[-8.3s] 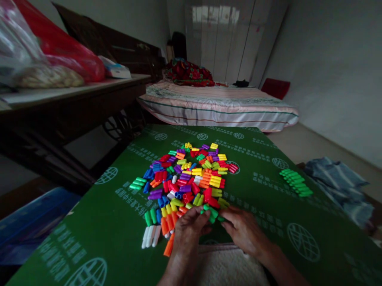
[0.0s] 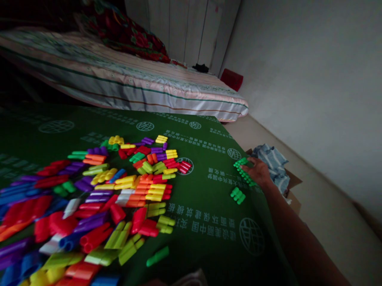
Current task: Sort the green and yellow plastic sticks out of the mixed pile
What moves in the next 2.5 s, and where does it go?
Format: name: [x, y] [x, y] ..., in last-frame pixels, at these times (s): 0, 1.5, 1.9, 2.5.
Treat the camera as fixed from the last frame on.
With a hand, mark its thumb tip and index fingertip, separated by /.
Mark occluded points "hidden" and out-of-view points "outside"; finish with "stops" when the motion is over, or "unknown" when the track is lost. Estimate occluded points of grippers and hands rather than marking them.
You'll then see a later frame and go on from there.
large block of joined green sticks: [245, 171] [256, 172] stops
right hand: [241, 165]/[245, 160] [220, 241]/[216, 234] [220, 243]/[215, 239] [219, 256]/[214, 257]

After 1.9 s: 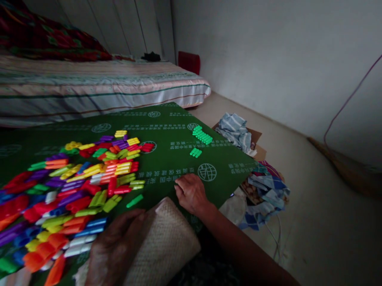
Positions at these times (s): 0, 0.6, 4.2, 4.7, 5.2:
right hand: [177, 186]/[174, 186] [177, 193]/[176, 196] [201, 139]/[205, 130] unknown

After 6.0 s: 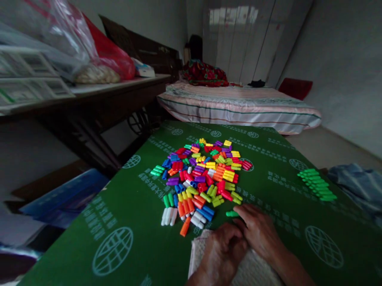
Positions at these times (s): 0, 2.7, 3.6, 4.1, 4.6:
left hand: [245, 243]/[244, 248] [206, 148]/[202, 145] [205, 159]/[202, 156] [212, 159]/[210, 156] [211, 153]/[212, 158]

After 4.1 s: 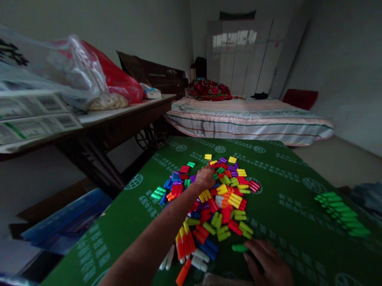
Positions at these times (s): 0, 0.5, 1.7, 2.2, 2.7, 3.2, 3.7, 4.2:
single green plastic stick: [239, 248] [239, 248] [239, 248] [239, 248] [239, 248] [253, 247] [268, 247] [270, 244]
small green plastic stick piece: hidden hidden [250, 239] [270, 258] [272, 261] [273, 260] [279, 259] [271, 254]
purple plastic stick piece: hidden [214, 188] hidden hidden [208, 210] [210, 214] stops
left hand: [218, 179]/[216, 175] [216, 175]/[218, 180] [234, 239]/[230, 238] [222, 211]/[221, 209] [233, 229]/[233, 226] [242, 245]/[248, 248] [271, 252]/[262, 234] [277, 252]/[266, 238]
right hand: [248, 255]/[243, 246] [249, 254]/[244, 246] [250, 239]/[252, 237] [268, 248]/[265, 247] [271, 250]/[267, 244] [272, 251]/[268, 246] [274, 265]/[261, 240] [271, 267]/[266, 257]

